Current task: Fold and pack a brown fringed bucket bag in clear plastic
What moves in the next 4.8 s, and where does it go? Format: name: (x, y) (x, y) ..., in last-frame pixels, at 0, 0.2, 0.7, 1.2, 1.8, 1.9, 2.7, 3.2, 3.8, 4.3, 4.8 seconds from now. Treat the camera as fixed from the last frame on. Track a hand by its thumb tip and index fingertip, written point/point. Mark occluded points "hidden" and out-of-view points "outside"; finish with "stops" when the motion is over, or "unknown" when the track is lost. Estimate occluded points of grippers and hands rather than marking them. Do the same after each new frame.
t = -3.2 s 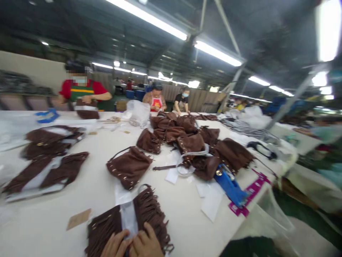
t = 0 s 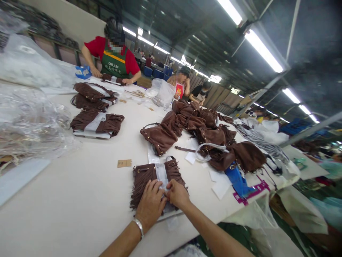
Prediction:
brown fringed bag with translucent wrap band: (159, 186) (158, 186) (159, 185) (160, 187) (162, 186) (163, 186) (169, 185) (171, 184) (167, 186) stops
left hand: (164, 197)/(165, 194) (164, 197)/(165, 194) (164, 198)/(167, 192) (165, 198)/(167, 194) (165, 199)/(169, 193) (165, 198)/(170, 192) (167, 196)/(172, 186) (165, 176)/(165, 163) (167, 176)/(163, 163) (162, 177)/(159, 165) (158, 178)/(157, 165)

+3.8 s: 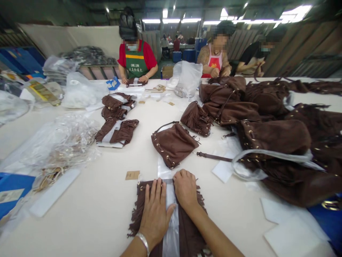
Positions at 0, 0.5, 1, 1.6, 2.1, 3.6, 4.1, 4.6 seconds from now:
brown fringed bag with translucent wrap band: (170, 220) (168, 222) (168, 220) (169, 232) (176, 232) hidden hidden (98, 176)
left hand: (172, 203)/(167, 184) (161, 207)/(158, 188) (157, 206)/(155, 189) outside/(149, 243) outside/(151, 243) unknown
right hand: (176, 176)/(176, 178) (175, 207)/(175, 189) (175, 207)/(175, 189) outside/(207, 238) outside/(224, 242) unknown

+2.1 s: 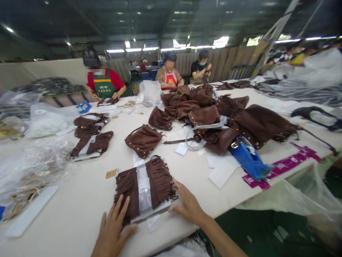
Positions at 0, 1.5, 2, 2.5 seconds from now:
brown fringed bag with translucent wrap band: (144, 188) hidden hidden (77, 170)

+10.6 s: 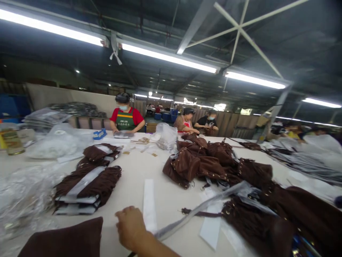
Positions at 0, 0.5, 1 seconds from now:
right hand: (118, 234)/(117, 225) (145, 226)/(144, 215) (152, 220)/(143, 214)

